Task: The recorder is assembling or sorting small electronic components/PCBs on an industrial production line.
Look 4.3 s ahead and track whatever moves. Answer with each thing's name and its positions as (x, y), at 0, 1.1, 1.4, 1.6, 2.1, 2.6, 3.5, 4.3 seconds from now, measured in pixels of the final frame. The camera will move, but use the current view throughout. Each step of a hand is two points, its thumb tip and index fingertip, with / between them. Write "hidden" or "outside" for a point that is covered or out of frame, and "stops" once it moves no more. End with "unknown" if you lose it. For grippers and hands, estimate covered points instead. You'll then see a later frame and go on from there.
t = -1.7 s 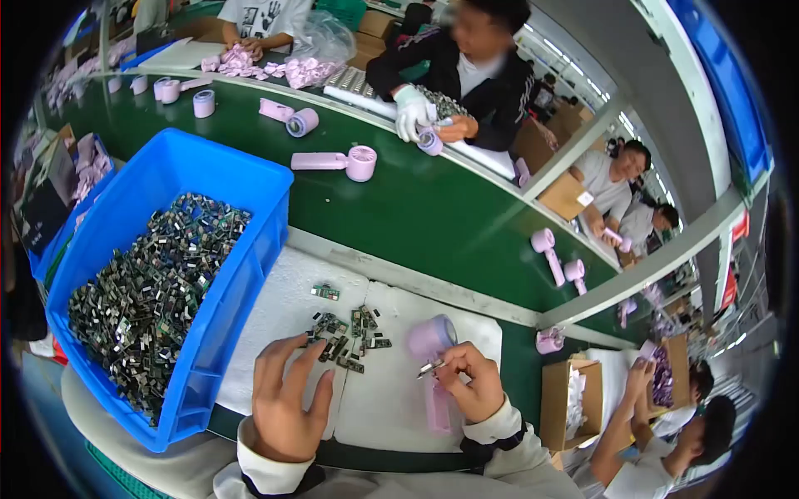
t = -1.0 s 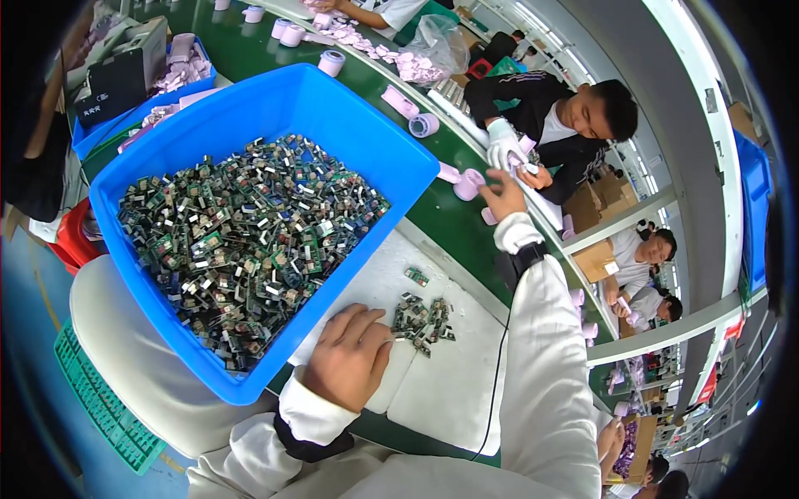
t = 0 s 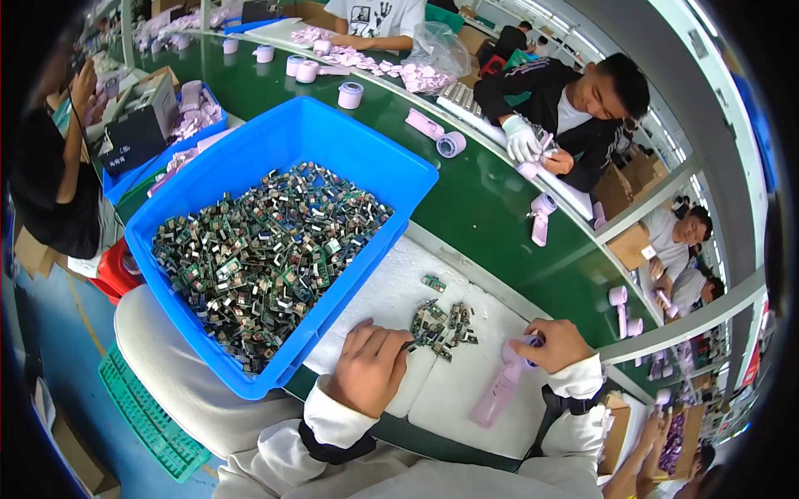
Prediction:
small green circuit board: (409, 346) (451, 361) (450, 366) (457, 376) (450, 369) (454, 372) (459, 379) (455, 384)
left hand: (400, 355)/(404, 343) (444, 368)/(456, 353) (438, 369)/(452, 359) (441, 378)/(455, 369) (446, 378)/(454, 360) (446, 382)/(457, 357) (451, 384)/(463, 366) (442, 390)/(460, 373)
right hand: (517, 345)/(531, 340) (493, 364)/(492, 356) (485, 381)/(488, 373) (474, 392)/(477, 382) (473, 389)/(472, 379) (469, 397)/(470, 387) (477, 385)/(482, 380) (472, 388)/(475, 380)

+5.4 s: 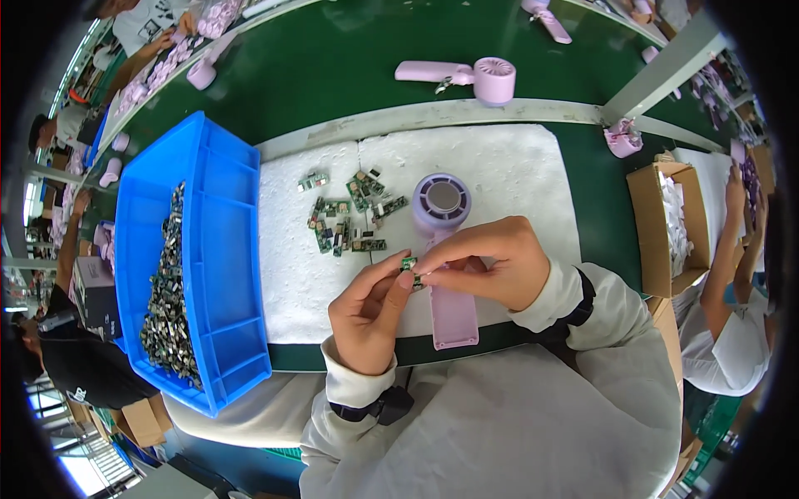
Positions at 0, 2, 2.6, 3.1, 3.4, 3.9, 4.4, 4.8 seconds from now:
pink handheld fan housing: (448, 258) (448, 258) (448, 258) (448, 244) (445, 102) (325, 75) (341, 43) (341, 43)
small green circuit board: (412, 269) (413, 270) (419, 258) (409, 259) (361, 98) (265, 101) (307, 66) (307, 66)
left hand: (405, 281)/(401, 252) (417, 283)/(421, 256) (422, 280)/(421, 256) (365, 330)/(334, 300) outside outside outside (162, 371)/(168, 371)
right hand: (442, 280)/(423, 268) (453, 264)/(450, 234) (450, 265)/(461, 239) (466, 243)/(474, 226) (479, 72)/(464, 56) (376, 65)/(373, 57) (404, 109)/(403, 91) (388, 114)/(382, 78)

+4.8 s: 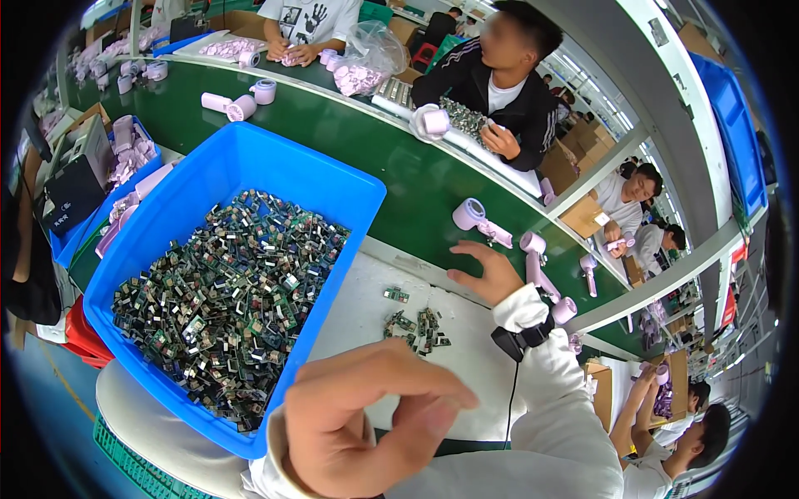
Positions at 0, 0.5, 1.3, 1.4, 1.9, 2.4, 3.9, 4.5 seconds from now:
small green circuit board: hidden (452, 344) (390, 333) (392, 348) (388, 349) (406, 359) (402, 348) (405, 342)
left hand: (419, 393)/(422, 395) (452, 351)/(445, 347) (386, 348)/(382, 330) (389, 359)/(387, 342) (392, 359)/(384, 346) (409, 365)/(402, 338) (404, 365)/(403, 336) (407, 354)/(402, 331)
right hand: (451, 275)/(457, 247) (421, 334)/(411, 318) (422, 333)/(417, 325) (420, 335)/(417, 327) (420, 334)/(418, 326) (423, 359)/(419, 347) (417, 348)/(423, 337) (418, 340)/(423, 331)

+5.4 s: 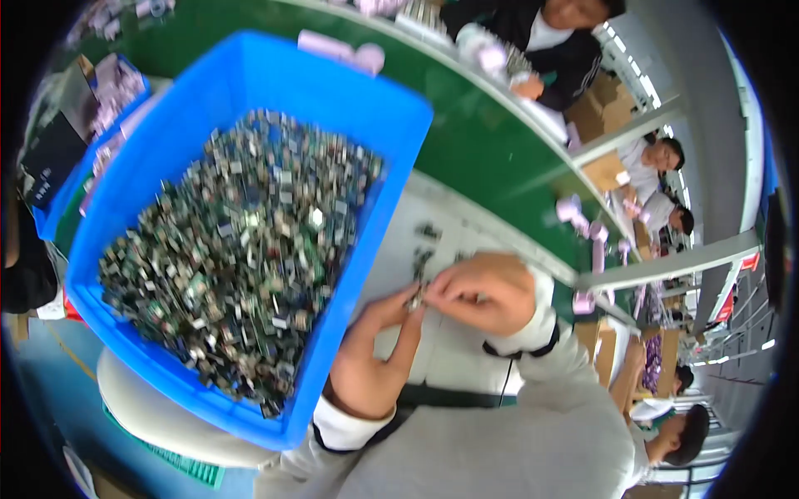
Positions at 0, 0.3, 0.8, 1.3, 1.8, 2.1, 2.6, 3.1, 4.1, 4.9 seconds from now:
pink handheld fan housing: (343, 52) (343, 52) (343, 52) (373, 73) (537, 207) (550, 294) (535, 288) (525, 289) (506, 319) (506, 319)
small green circuit board: (416, 299) (403, 299) (394, 305) (395, 302) (374, 302) (410, 310) (495, 331) (484, 333) (477, 324) (477, 312)
left hand: (416, 320)/(410, 288) (408, 323)/(397, 293) (391, 321)/(390, 300) (392, 318)/(402, 296) (381, 320)/(385, 299) (400, 331)/(414, 307) (485, 341)/(505, 321) (478, 338)/(497, 322) (470, 336)/(485, 311) (472, 320)/(478, 297)
right hand: (434, 297)/(455, 294) (429, 304)/(443, 299) (456, 183)/(452, 174) (369, 79)/(390, 73) (522, 230)/(523, 194) (529, 300)/(535, 278) (497, 316)/(502, 293) (494, 310)/(499, 294) (485, 321)/(484, 315) (493, 318)/(493, 309)

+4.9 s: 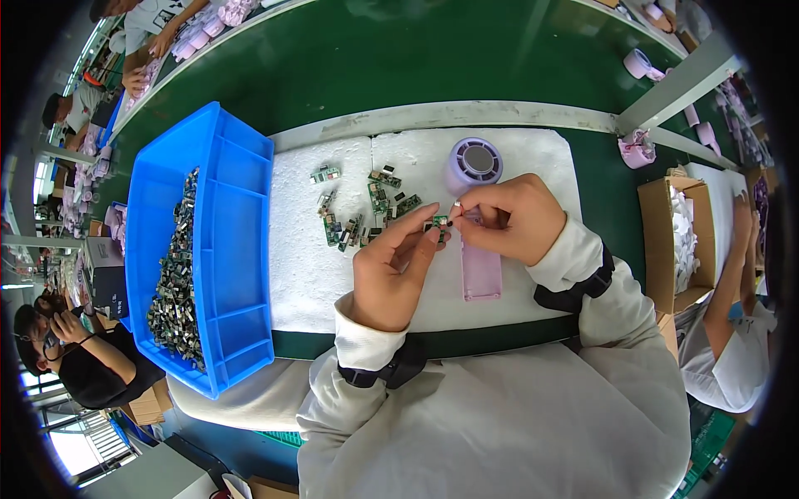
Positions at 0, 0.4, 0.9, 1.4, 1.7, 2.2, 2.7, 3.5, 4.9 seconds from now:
small green circuit board: (439, 226) (439, 223) (441, 231) (448, 245) (453, 252) (462, 245) (462, 234) (444, 226) (441, 234)
left hand: (434, 238)/(434, 207) (431, 237)/(430, 207) (434, 246)/(434, 215) (435, 258)/(441, 235) (442, 264)/(451, 241) (449, 255)/(458, 233) (450, 243)/(460, 222) (443, 241)/(446, 215) (437, 251)/(436, 223)
right hand: (465, 226)/(461, 214) (463, 223)/(459, 211) (464, 228)/(459, 218) (462, 238)/(461, 227) (463, 247)/(462, 236) (474, 244)/(473, 230) (473, 238)/(474, 221) (464, 234)/(465, 219) (467, 236)/(458, 225)

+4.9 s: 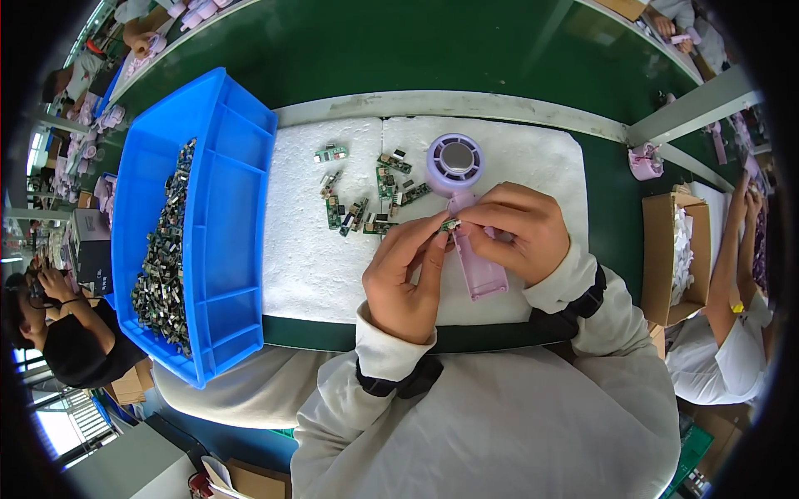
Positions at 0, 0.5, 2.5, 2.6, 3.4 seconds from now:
left hand: (443, 243)/(446, 214) (438, 251)/(448, 219) (351, 184)/(344, 152) (350, 182)/(343, 152) (365, 177)/(357, 154)
right hand: (475, 230)/(468, 218) (477, 237)/(471, 230) (366, 83)/(360, 86) (365, 84)/(360, 87) (355, 93)/(353, 97)

